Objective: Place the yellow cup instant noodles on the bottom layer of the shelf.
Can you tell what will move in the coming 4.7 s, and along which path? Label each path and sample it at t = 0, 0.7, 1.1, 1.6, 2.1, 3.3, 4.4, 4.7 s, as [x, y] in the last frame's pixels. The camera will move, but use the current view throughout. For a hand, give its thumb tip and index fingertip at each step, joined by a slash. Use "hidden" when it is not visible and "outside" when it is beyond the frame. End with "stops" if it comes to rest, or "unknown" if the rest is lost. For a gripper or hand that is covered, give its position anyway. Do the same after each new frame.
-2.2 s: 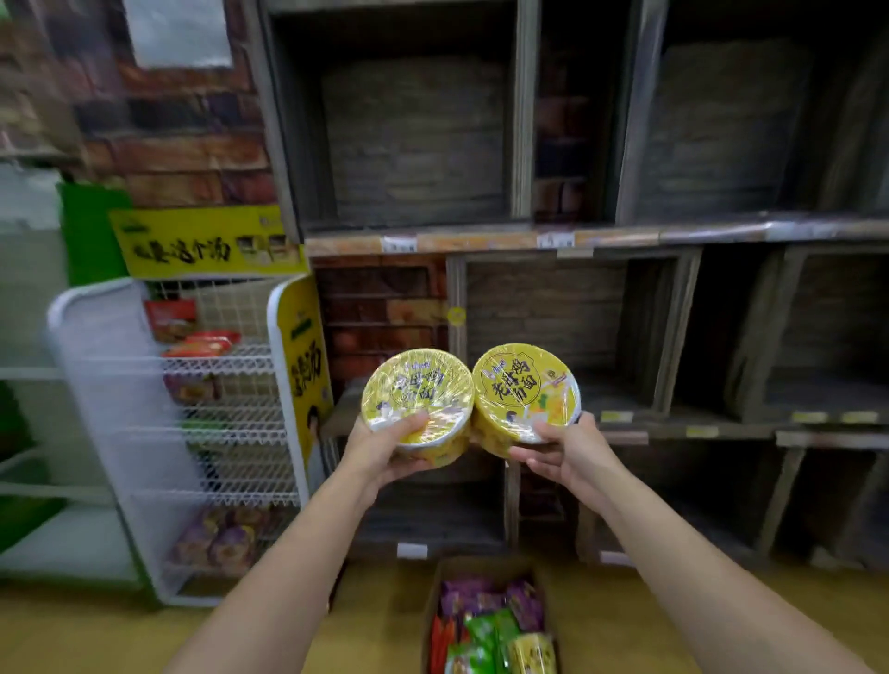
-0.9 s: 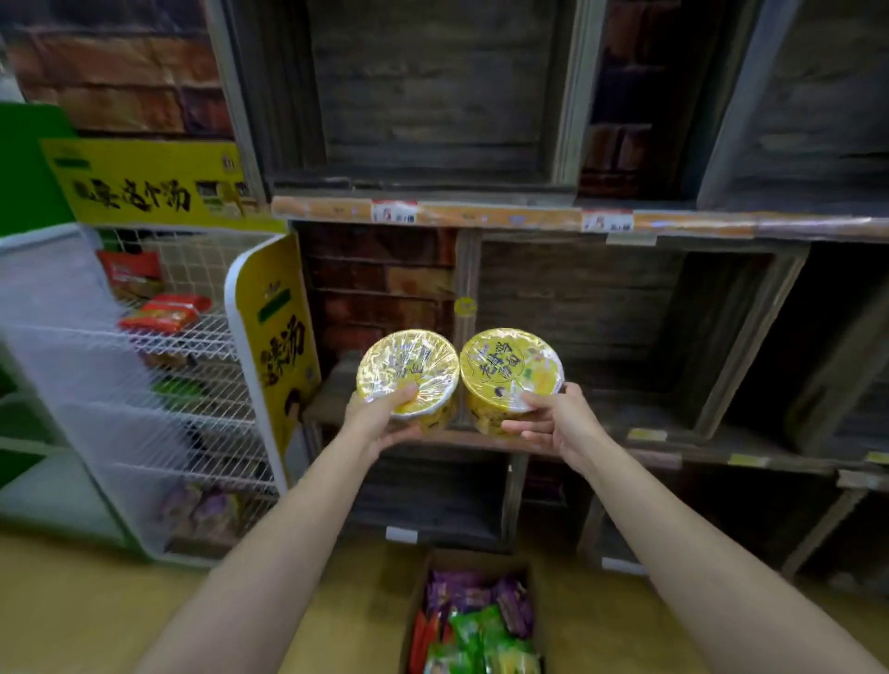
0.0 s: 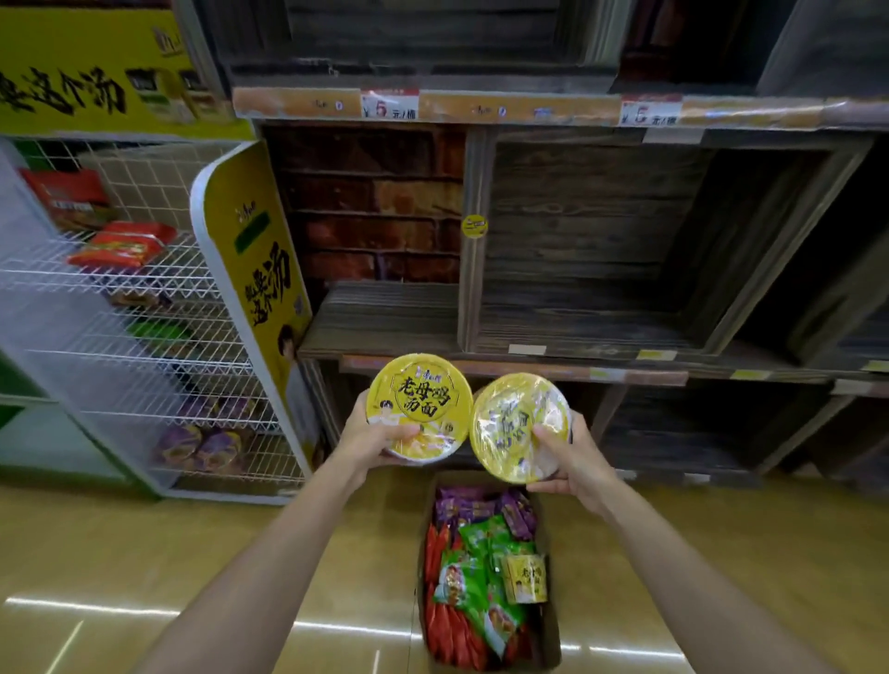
yellow noodle cup: [420, 407] [453, 423] [470, 441] [399, 464] [50, 564] [62, 421] [259, 427] [254, 428]
yellow noodle cup: [521, 427] [541, 474] [567, 481] [495, 469] [225, 515] [152, 434] [297, 431] [288, 428]
left hand: [421, 432]/[394, 393] [453, 447]/[421, 410] [467, 462]/[428, 433] [405, 484]/[354, 469] [116, 563]/[74, 571] [105, 454]/[101, 452] [269, 428]/[268, 428] [269, 434]/[269, 431]
right hand: [530, 426]/[543, 413] [544, 480]/[556, 462] [565, 486]/[585, 482] [497, 477]/[510, 471] [239, 521]/[273, 506] [179, 454]/[201, 455] [297, 435]/[310, 431] [282, 447]/[295, 442]

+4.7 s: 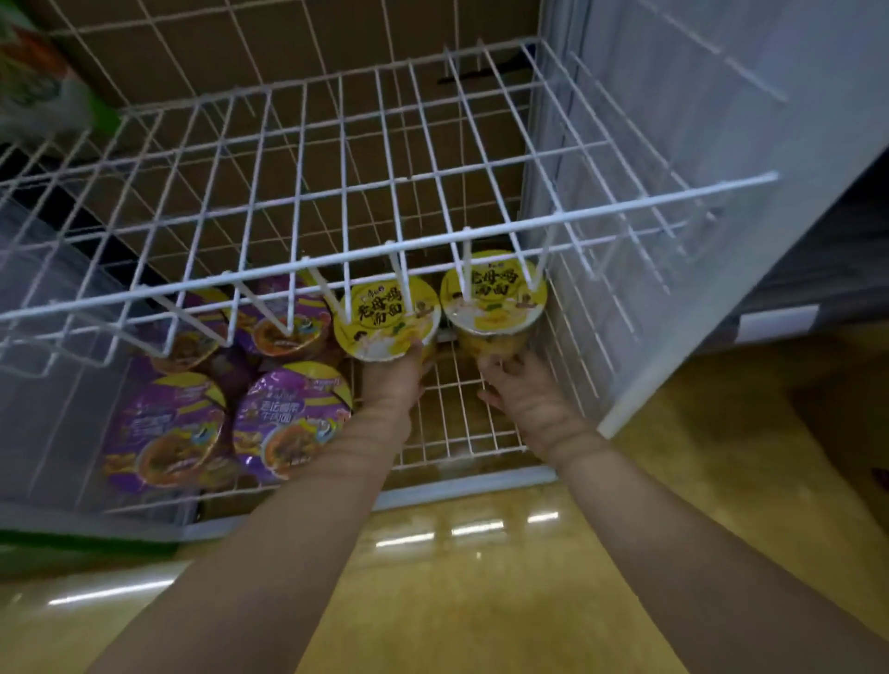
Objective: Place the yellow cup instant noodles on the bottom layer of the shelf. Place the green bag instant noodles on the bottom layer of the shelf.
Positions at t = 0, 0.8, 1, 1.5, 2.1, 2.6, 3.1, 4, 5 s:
left hand: [422, 338]/[409, 330] outside outside outside outside outside outside unknown
right hand: [477, 362]/[490, 343] outside unknown

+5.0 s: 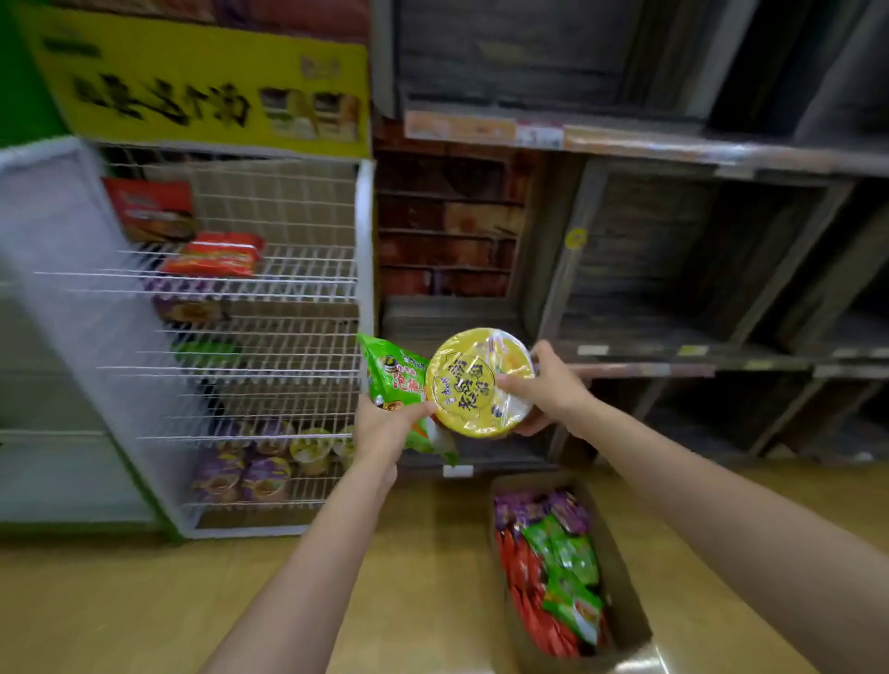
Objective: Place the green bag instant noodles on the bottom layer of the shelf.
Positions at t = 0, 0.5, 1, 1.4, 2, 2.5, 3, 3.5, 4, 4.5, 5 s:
yellow noodle cup: [481, 382] [368, 335] [320, 346] [265, 353] [204, 402] [263, 469] [313, 493] [329, 477] stops
green noodle bag: [403, 396] [281, 340] [234, 346] [173, 354] [127, 381] [196, 466] [253, 502] [262, 496] [252, 504] [198, 453] [239, 391]
left hand: [438, 406]/[398, 394] [317, 346]/[262, 345] [268, 357]/[224, 359] [217, 362]/[171, 360] [154, 399]/[124, 395] [205, 478]/[188, 477] [262, 508]/[251, 510] [269, 506]/[262, 502] [252, 511]/[251, 510] [197, 469]/[189, 462] [225, 415]/[207, 405]
right hand: [494, 378]/[522, 369] [371, 310]/[387, 309] [321, 322]/[344, 317] [265, 329]/[294, 328] [213, 389]/[234, 391] [271, 464]/[286, 464] [320, 493]/[329, 495] [331, 486]/[339, 482] [272, 493]/[274, 501] [216, 462]/[223, 449] [258, 397]/[265, 390]

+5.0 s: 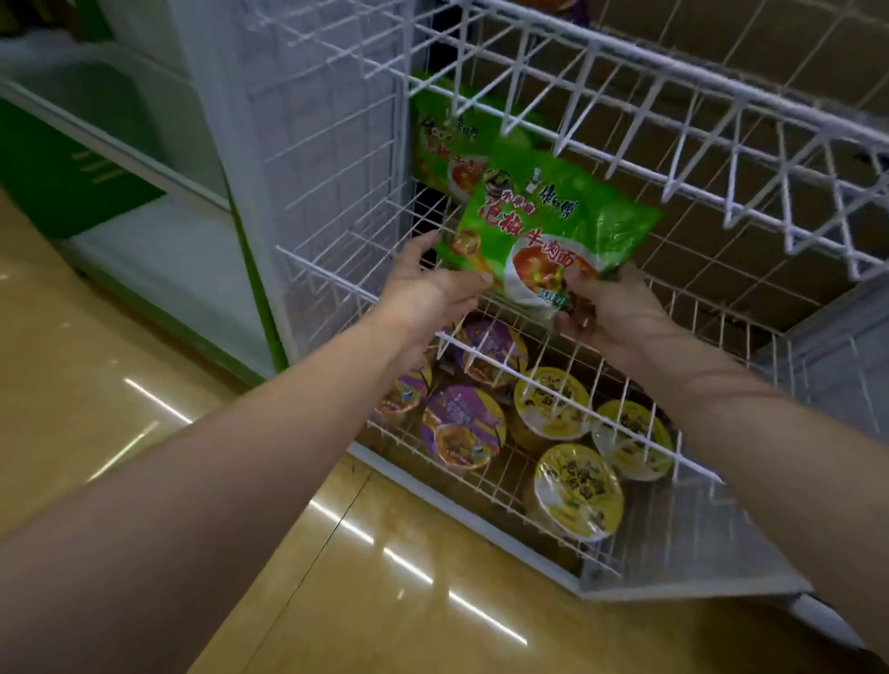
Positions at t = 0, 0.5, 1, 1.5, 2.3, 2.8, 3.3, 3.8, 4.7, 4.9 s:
green noodle bag: [546, 233] [581, 213] [596, 201] stops
left hand: [489, 285]/[447, 239] [502, 287]/[486, 261] [511, 368]/[520, 365] outside outside outside outside outside unknown
right hand: [563, 272]/[581, 262] [576, 242]/[603, 246] [602, 401]/[607, 384] outside outside outside outside outside unknown

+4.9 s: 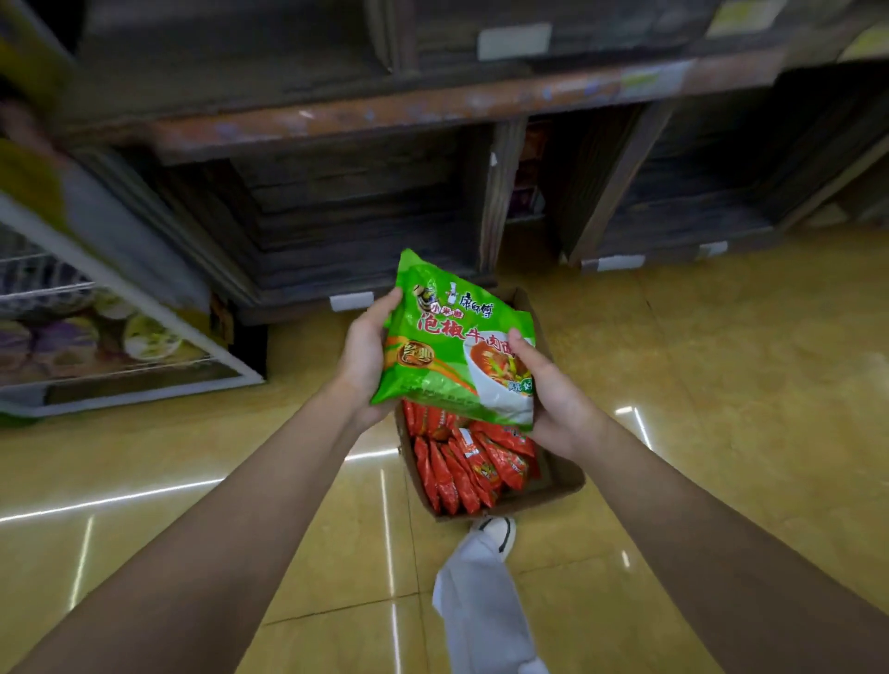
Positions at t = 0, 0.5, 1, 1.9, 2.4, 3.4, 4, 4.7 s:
green noodle bag: [457, 345] hidden hidden hidden hidden hidden hidden outside
green noodle bag: hidden [241, 500] hidden hidden hidden hidden hidden outside

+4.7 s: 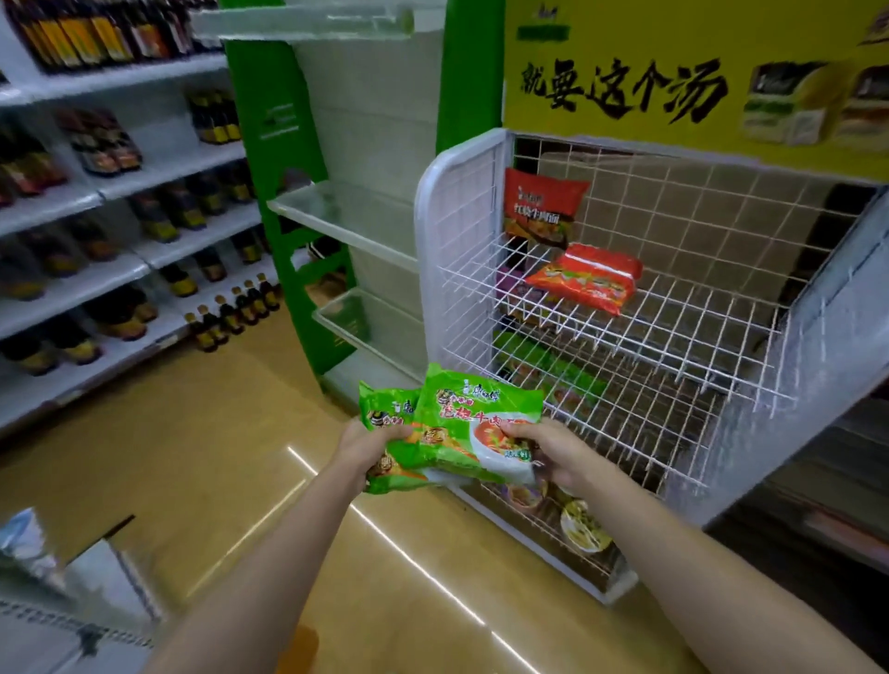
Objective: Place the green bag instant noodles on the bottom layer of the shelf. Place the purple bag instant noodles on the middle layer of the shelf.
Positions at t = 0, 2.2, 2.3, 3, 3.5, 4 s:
green noodle bag: [475, 424] [552, 405] [552, 405] hidden hidden hidden
green noodle bag: [396, 442] hidden [507, 374] hidden hidden hidden
right hand: [492, 430]/[501, 435] [542, 430]/[561, 431] [538, 438]/[555, 442] outside outside outside

